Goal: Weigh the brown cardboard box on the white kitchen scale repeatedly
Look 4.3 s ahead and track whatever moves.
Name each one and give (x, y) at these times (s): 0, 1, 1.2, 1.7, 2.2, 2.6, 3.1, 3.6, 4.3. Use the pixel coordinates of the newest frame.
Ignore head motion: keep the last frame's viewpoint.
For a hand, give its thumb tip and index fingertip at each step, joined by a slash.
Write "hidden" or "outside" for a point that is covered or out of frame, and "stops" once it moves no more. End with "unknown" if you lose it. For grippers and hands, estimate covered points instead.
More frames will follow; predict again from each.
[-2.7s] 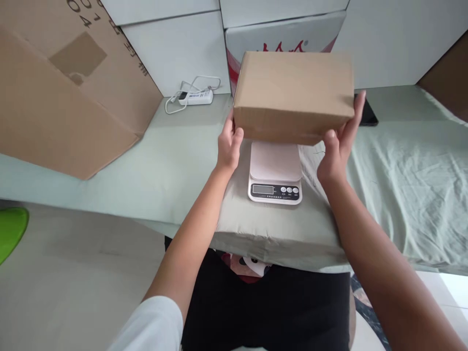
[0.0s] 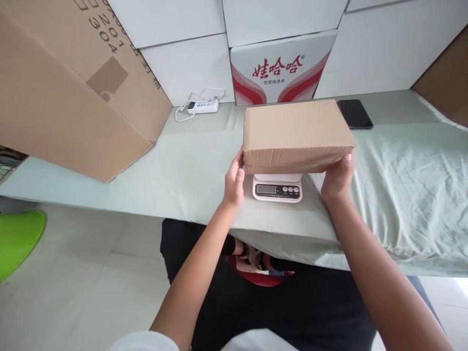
small brown cardboard box: (296, 137) (290, 97) (287, 107) (284, 116) (283, 115) (284, 115) (290, 107) (292, 132) (290, 135)
left hand: (239, 167)/(245, 146) (236, 124)/(243, 114) (242, 121)/(249, 118) (241, 121)/(250, 121) (241, 122)/(246, 121) (243, 124)/(253, 125) (244, 128)/(249, 122) (240, 158)/(244, 142) (237, 154)/(241, 147)

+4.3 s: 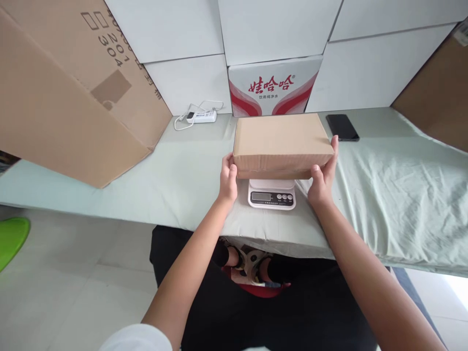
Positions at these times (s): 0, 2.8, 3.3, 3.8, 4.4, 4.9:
small brown cardboard box: (282, 145) (275, 130) (281, 115) (282, 151) stops
left hand: (233, 162)/(237, 155) (234, 136)/(242, 134) (239, 140)/(245, 126) (234, 173)/(240, 155) (237, 166)/(241, 152) (235, 167)/(237, 150)
right hand: (311, 171)/(330, 136) (287, 143)/(307, 118) (293, 146)/(326, 105) (300, 181)/(336, 146) (311, 168)/(326, 140) (320, 169)/(330, 142)

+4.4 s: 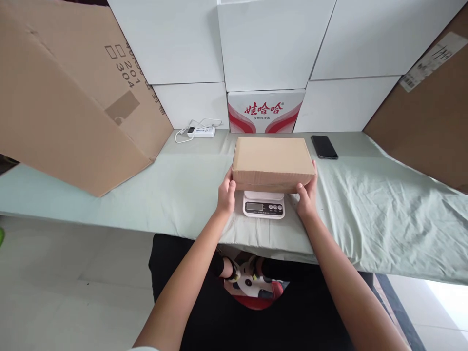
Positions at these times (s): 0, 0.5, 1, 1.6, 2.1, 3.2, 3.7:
small brown cardboard box: (273, 164) (274, 164) (274, 164) (275, 164) (275, 127) (268, 146) (269, 143)
left hand: (233, 179)/(237, 166) (232, 180)/(234, 164) (232, 179)/(234, 163) (230, 179)/(235, 164) (229, 147)/(237, 139) (230, 148)/(233, 145) (241, 153)/(242, 145)
right hand: (296, 183)/(309, 159) (304, 183)/(312, 161) (307, 181)/(311, 160) (306, 183)/(311, 161) (300, 154)/(312, 128) (295, 153)/(301, 139) (286, 157)/(299, 136)

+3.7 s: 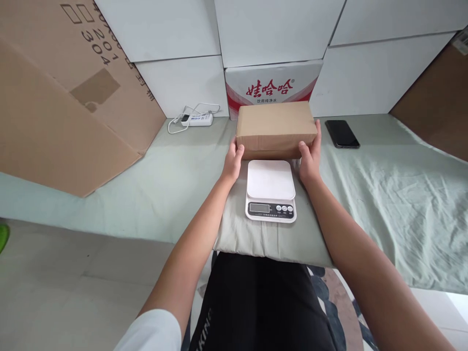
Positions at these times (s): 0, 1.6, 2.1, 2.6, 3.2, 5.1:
small brown cardboard box: (276, 130) (300, 113) (277, 135) (282, 135) (288, 150) (273, 132)
left hand: (242, 143)/(243, 134) (222, 152)/(229, 131) (235, 140)/(238, 136) (242, 143)/(245, 140) (243, 186)/(239, 161) (224, 135)/(232, 136)
right hand: (298, 146)/(314, 120) (340, 150)/(367, 100) (304, 144)/(316, 122) (313, 142)/(312, 126) (314, 194)/(339, 148) (310, 139)/(315, 123)

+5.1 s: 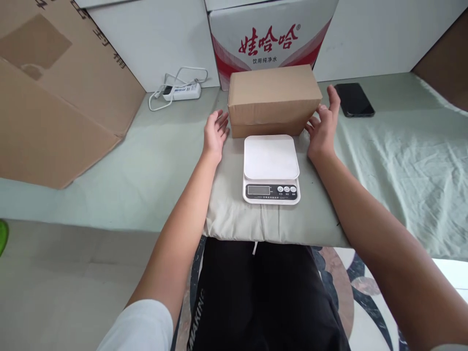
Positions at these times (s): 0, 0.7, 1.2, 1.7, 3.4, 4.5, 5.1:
small brown cardboard box: (273, 100) (284, 87) (291, 130) (292, 132) (279, 92) (284, 132) (290, 74)
left hand: (214, 106)/(224, 109) (192, 98)/(213, 115) (213, 112)/(211, 144) (219, 119)/(214, 149) (227, 112)/(235, 98) unknown
right hand: (319, 106)/(325, 85) (327, 126)/(352, 68) (336, 168)/(363, 122) (350, 162)/(358, 125) (310, 114)/(327, 77) (326, 160)/(352, 117) (330, 109)/(358, 63)

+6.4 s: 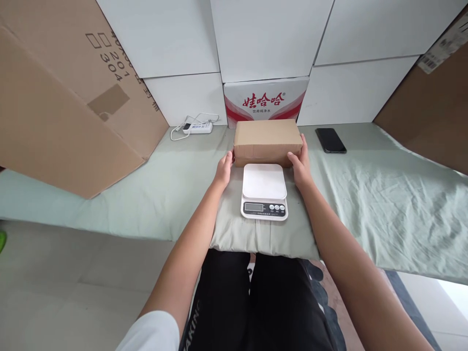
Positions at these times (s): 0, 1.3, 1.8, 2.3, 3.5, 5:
small brown cardboard box: (268, 142) (275, 163) (273, 162) (271, 128) (269, 142) (275, 163)
left hand: (229, 150)/(240, 147) (224, 186)/(232, 169) (221, 181)/(231, 169) (226, 143)/(234, 140) (232, 146)/(239, 146) (230, 185)/(232, 168)
right hand: (286, 155)/(298, 133) (291, 187)/(317, 158) (295, 184)/(317, 155) (290, 147)/(312, 118) (287, 152)/(303, 133) (302, 182)/(316, 156)

